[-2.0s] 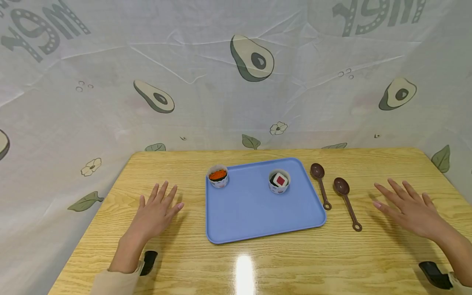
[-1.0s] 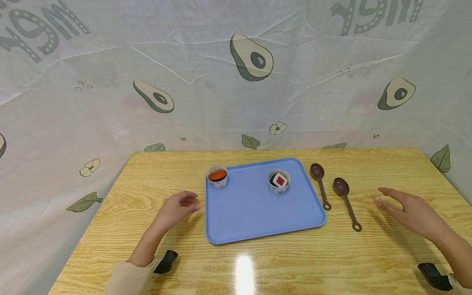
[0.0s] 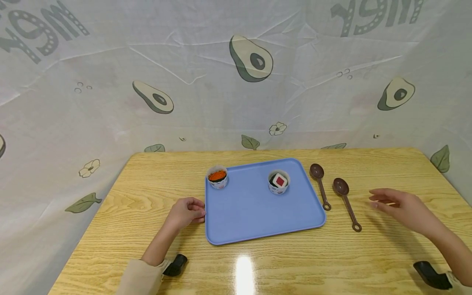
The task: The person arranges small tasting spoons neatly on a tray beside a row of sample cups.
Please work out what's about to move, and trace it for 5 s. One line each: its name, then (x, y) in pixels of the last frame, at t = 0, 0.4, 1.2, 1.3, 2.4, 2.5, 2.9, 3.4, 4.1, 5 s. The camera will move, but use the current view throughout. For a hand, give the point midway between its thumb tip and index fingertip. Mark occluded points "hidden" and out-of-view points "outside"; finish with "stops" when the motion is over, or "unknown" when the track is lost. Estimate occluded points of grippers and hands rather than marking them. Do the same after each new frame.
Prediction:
brown plastic spoon: (347, 202) (347, 202) (347, 202) (347, 202) (347, 203) (347, 203) (347, 202) (347, 203) (349, 197) (334, 189)
right hand: (365, 197) (361, 191) (347, 195) (346, 196) (341, 198) (341, 198) (341, 199) (340, 199) (343, 192) (328, 184)

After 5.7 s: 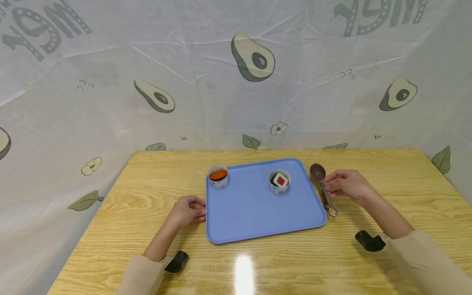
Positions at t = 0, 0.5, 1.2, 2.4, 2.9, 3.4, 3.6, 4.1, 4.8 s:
brown plastic spoon: (324, 188) (315, 189) (305, 192) stops
right hand: (318, 185) (310, 185) (300, 187) (298, 188) (298, 187) (302, 184) (306, 181) (317, 176) (321, 179)

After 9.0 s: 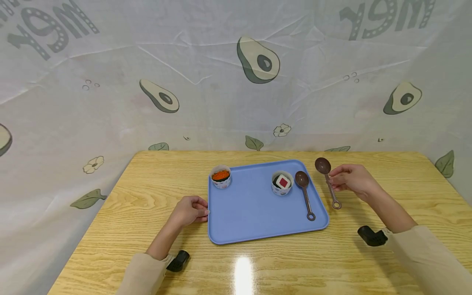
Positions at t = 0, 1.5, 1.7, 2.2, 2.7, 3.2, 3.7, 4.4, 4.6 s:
brown plastic spoon: (329, 182) (308, 179) (304, 180) (297, 182) (290, 182) (284, 183) (278, 182) (265, 185) (260, 187)
right hand: (323, 176) (303, 174) (299, 175) (292, 177) (285, 177) (279, 178) (273, 177) (259, 181) (255, 183)

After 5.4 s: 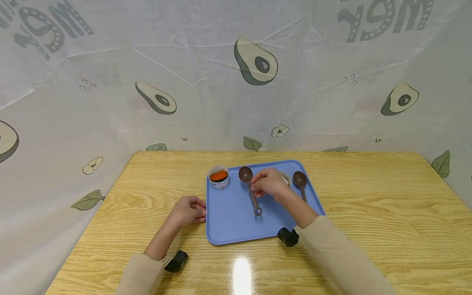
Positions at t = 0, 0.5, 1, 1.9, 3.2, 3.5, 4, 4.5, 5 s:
brown plastic spoon: (251, 190) (248, 194) (247, 200) stops
right hand: (246, 186) (243, 191) (243, 196) (244, 196) (254, 185) (263, 180) (283, 178) (306, 180) (328, 183)

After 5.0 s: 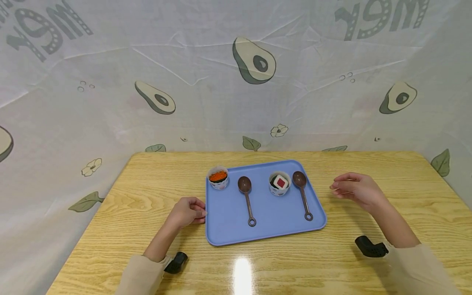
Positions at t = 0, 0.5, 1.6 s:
right hand: (328, 182) (343, 184) (354, 180)

